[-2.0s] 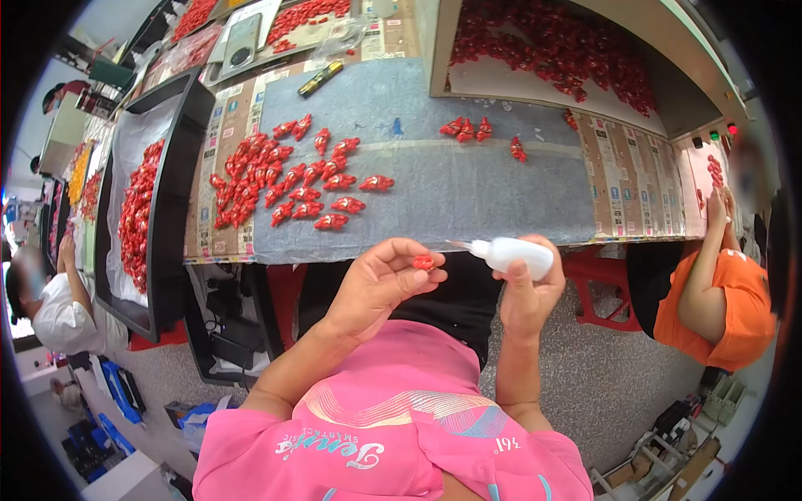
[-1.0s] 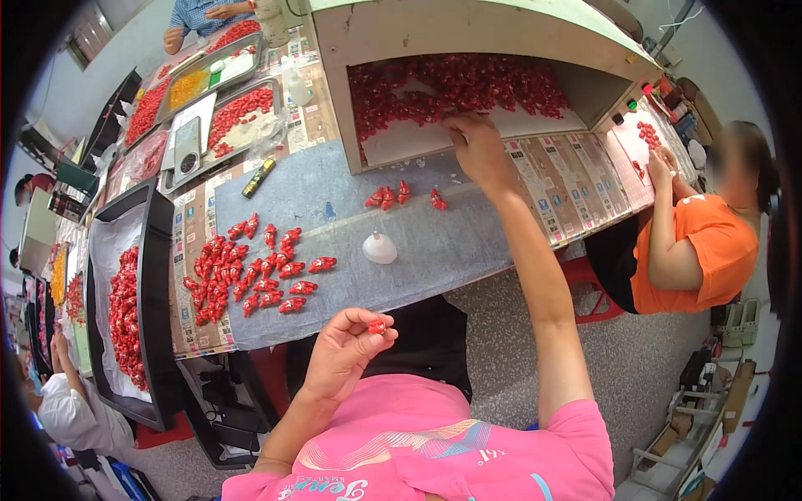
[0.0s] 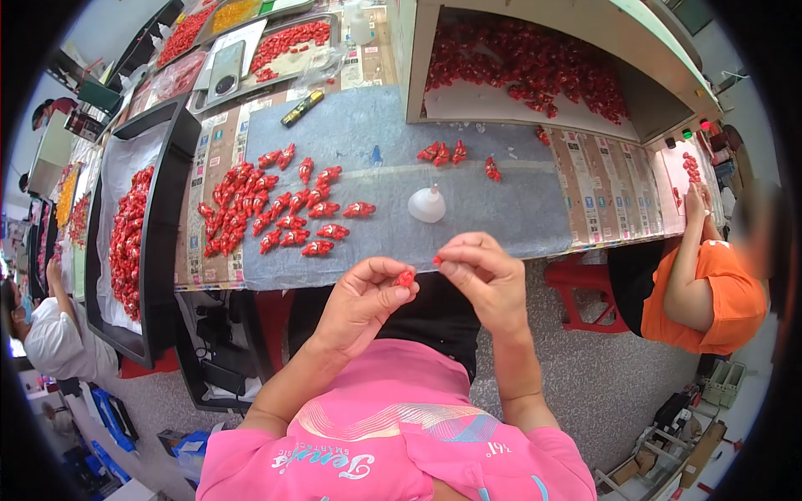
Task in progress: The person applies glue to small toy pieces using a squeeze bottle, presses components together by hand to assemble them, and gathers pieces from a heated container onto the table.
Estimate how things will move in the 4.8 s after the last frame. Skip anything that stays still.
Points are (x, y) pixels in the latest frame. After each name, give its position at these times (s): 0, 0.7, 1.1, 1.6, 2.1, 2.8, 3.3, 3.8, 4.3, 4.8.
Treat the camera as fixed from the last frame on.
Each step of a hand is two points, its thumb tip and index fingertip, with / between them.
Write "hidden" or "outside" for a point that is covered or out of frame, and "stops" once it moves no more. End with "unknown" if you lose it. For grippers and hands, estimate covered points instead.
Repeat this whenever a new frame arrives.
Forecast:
red toy body with gold marking: (405, 278) (418, 289) (422, 294) (425, 299) (426, 304) (424, 303) (425, 306) (421, 305) (420, 301) (413, 293)
small red toy part: (437, 261) (429, 284) (432, 291) (435, 297) (434, 303) (435, 304) (437, 308) (431, 307) (428, 303) (422, 295)
left hand: (402, 292)/(398, 269) (406, 293)/(409, 278) (410, 299)/(411, 282) (412, 305)/(414, 288) (414, 310)/(414, 295) (414, 310)/(414, 295) (413, 317)/(410, 298) (412, 314)/(414, 295) (411, 312)/(411, 294) (406, 305)/(405, 288)
right hand: (445, 269)/(442, 254) (433, 293)/(440, 279) (435, 299)/(447, 287) (439, 303)/(449, 294) (445, 304)/(449, 299) (442, 309)/(448, 301) (440, 312)/(448, 297) (435, 308)/(439, 299) (432, 301)/(436, 296) (429, 294)/(429, 285)

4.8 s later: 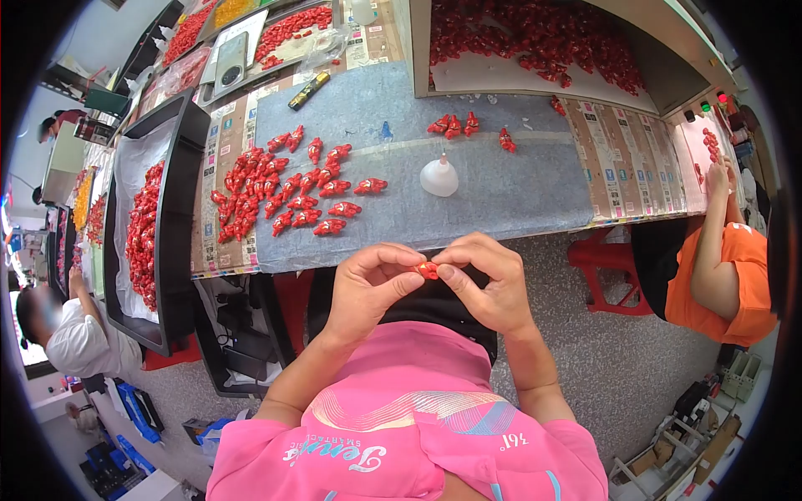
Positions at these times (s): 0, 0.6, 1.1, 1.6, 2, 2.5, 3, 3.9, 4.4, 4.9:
white squeeze glue bottle: (439, 178) (439, 178) (439, 178) (439, 178) (439, 178) (446, 175) (507, 255) (508, 255) (511, 259) (513, 263)
red toy body with gold marking: (427, 269) (379, 213) stops
red toy body with gold marking: (454, 127) (454, 127) (457, 128) (484, 164) (421, 273) (400, 258) (415, 259) (423, 265) stops
left hand: (419, 282)/(417, 264) (372, 224)/(371, 213) (379, 243)/(381, 232) (413, 276)/(415, 260) (414, 278)/(413, 251) (391, 266)/(403, 246) (401, 265)/(413, 246) (408, 267)/(423, 252) stops
right hand: (441, 270)/(441, 260) (477, 219)/(478, 200) (485, 145)/(472, 125) (485, 182)/(483, 165) (431, 283)/(427, 259) (432, 194)/(440, 155) (489, 276)/(504, 233) (506, 267)/(509, 238) (510, 270)/(512, 244) (511, 272)/(513, 246)

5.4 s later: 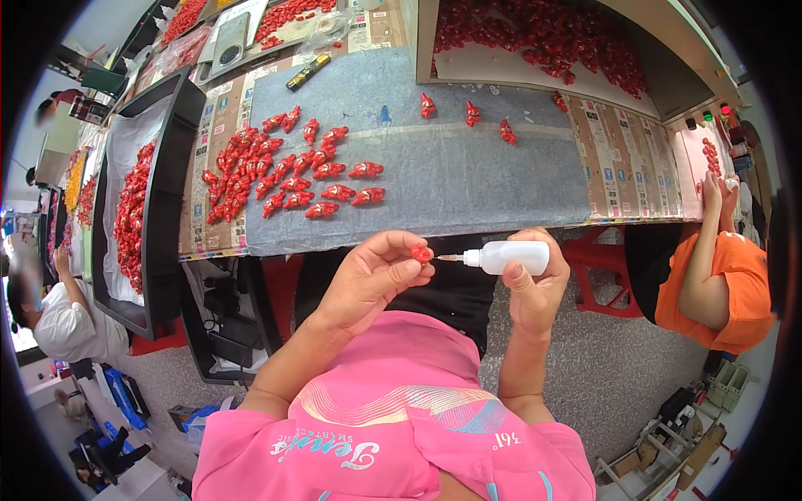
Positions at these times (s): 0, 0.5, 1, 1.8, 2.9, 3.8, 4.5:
white squeeze glue bottle: (511, 258) (510, 259) (508, 260) (506, 261) (457, 156) (443, 154) (443, 154)
red toy body with gold marking: (422, 253) (420, 257) (420, 256) (421, 257) (413, 254) (389, 253) (398, 252)
left hand: (415, 263)/(421, 245) (422, 269)/(417, 251) (420, 267)/(420, 251) (419, 267)/(422, 251) (413, 267)/(409, 248) (392, 268)/(384, 248) (400, 265)/(392, 245)
right hand: (509, 266)/(514, 240) (507, 270)/(512, 243) (507, 270)/(510, 243) (505, 271)/(507, 246) (452, 172)/(468, 146) (475, 41)/(460, 26) (506, 109)/(504, 99)

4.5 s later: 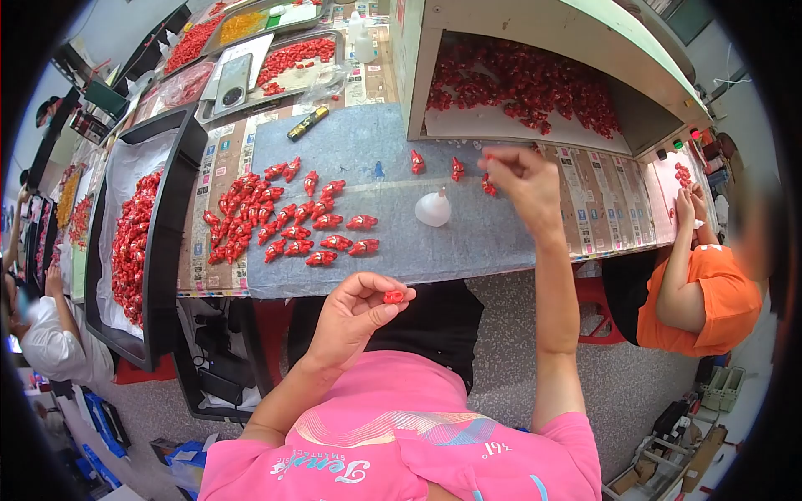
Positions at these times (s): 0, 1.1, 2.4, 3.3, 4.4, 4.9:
red toy body with gold marking: (395, 297) (402, 299) (423, 313) (427, 323) stops
small red toy part: (482, 163) hidden (432, 309) (434, 322) stops
left hand: (396, 309)/(389, 291) (404, 312)/(397, 293) (418, 320)/(417, 311) (417, 328)/(419, 328) stops
right hand: (488, 166)/(487, 157) (461, 268)/(458, 256) (429, 318)/(438, 313) (426, 333)/(440, 324) (441, 323)/(448, 316) (440, 325)/(447, 320)

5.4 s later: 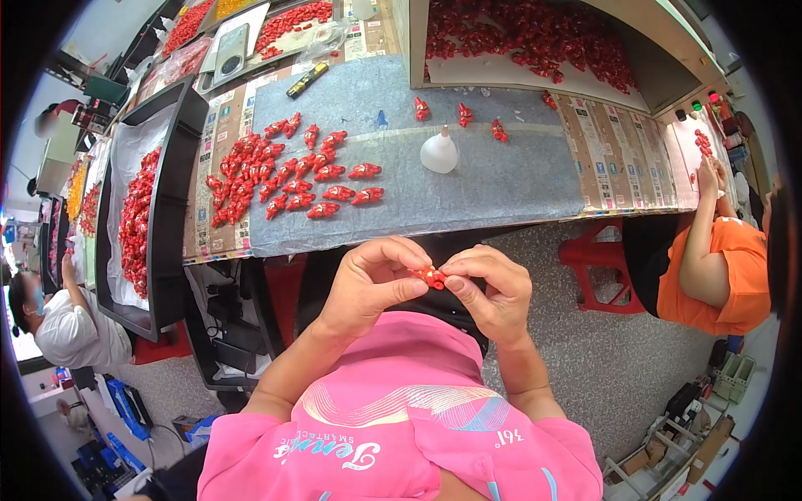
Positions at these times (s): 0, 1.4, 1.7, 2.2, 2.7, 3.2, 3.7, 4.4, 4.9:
red toy body with gold marking: (431, 276) (415, 267) (408, 260) (418, 249) (430, 259) (435, 266) stops
small red toy part: (441, 276) (486, 162) stops
small red toy part: hidden hidden hidden (474, 169) (441, 253) (444, 263) (446, 270) stops
left hand: (423, 291)/(419, 268) (408, 274)/(404, 255) (403, 267)/(399, 248) (409, 257)/(405, 238) (421, 267)/(415, 250) (424, 277)/(421, 259) (425, 282)/(423, 264) stops
right hand: (445, 281)/(450, 270) (478, 53)/(469, 44) (477, 53)/(472, 46) (480, 173)/(481, 162) (445, 264)/(450, 251) (451, 275)/(454, 262) (453, 278)/(455, 269) (454, 273)/(452, 250) (446, 275)/(448, 262)

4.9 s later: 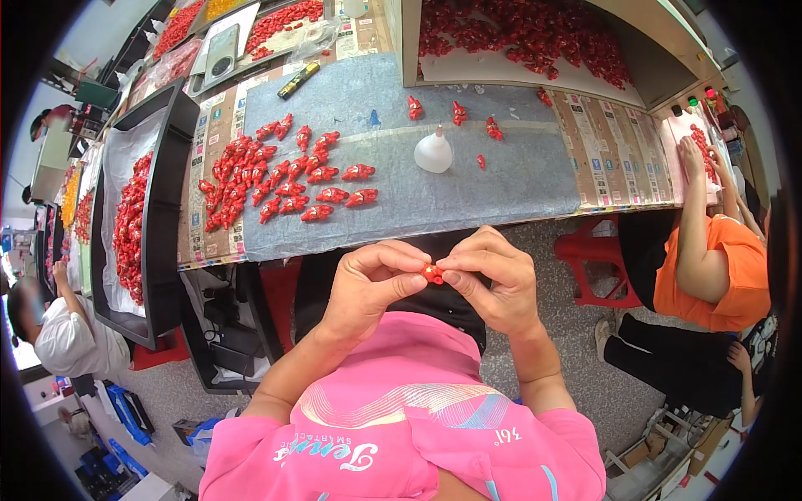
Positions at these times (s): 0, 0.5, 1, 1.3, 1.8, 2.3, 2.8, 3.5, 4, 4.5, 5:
white squeeze glue bottle: (434, 153) (434, 153) (434, 153) (434, 153) (434, 153) (434, 153) (434, 153) (491, 222) (500, 240) stops
red toy body with gold marking: (431, 273) (427, 266) (370, 213) (352, 160) stops
red toy body with gold marking: (494, 129) (494, 129) (494, 129) (494, 129) (494, 129) (465, 196) (392, 229) (389, 224) (404, 234) (413, 241) (415, 242)
left hand: (421, 285)/(418, 269) (415, 276)/(411, 259) (362, 227)/(355, 212) (352, 169)/(346, 156) (351, 163)/(346, 156) (413, 244)/(413, 220) (390, 237)/(398, 218) (376, 229)/(395, 208) (391, 237)/(409, 220) (398, 240)/(417, 225) (399, 240)/(420, 228)
right hand: (443, 278)/(445, 265) (439, 267)/(440, 257) (437, 254)/(432, 237) (446, 256)/(441, 244) (511, 157)/(511, 142) (481, 204)/(482, 183) (443, 183)/(459, 159) (471, 238)/(489, 195) (478, 259)/(500, 223) (495, 249)/(502, 220) (497, 245)/(503, 221)

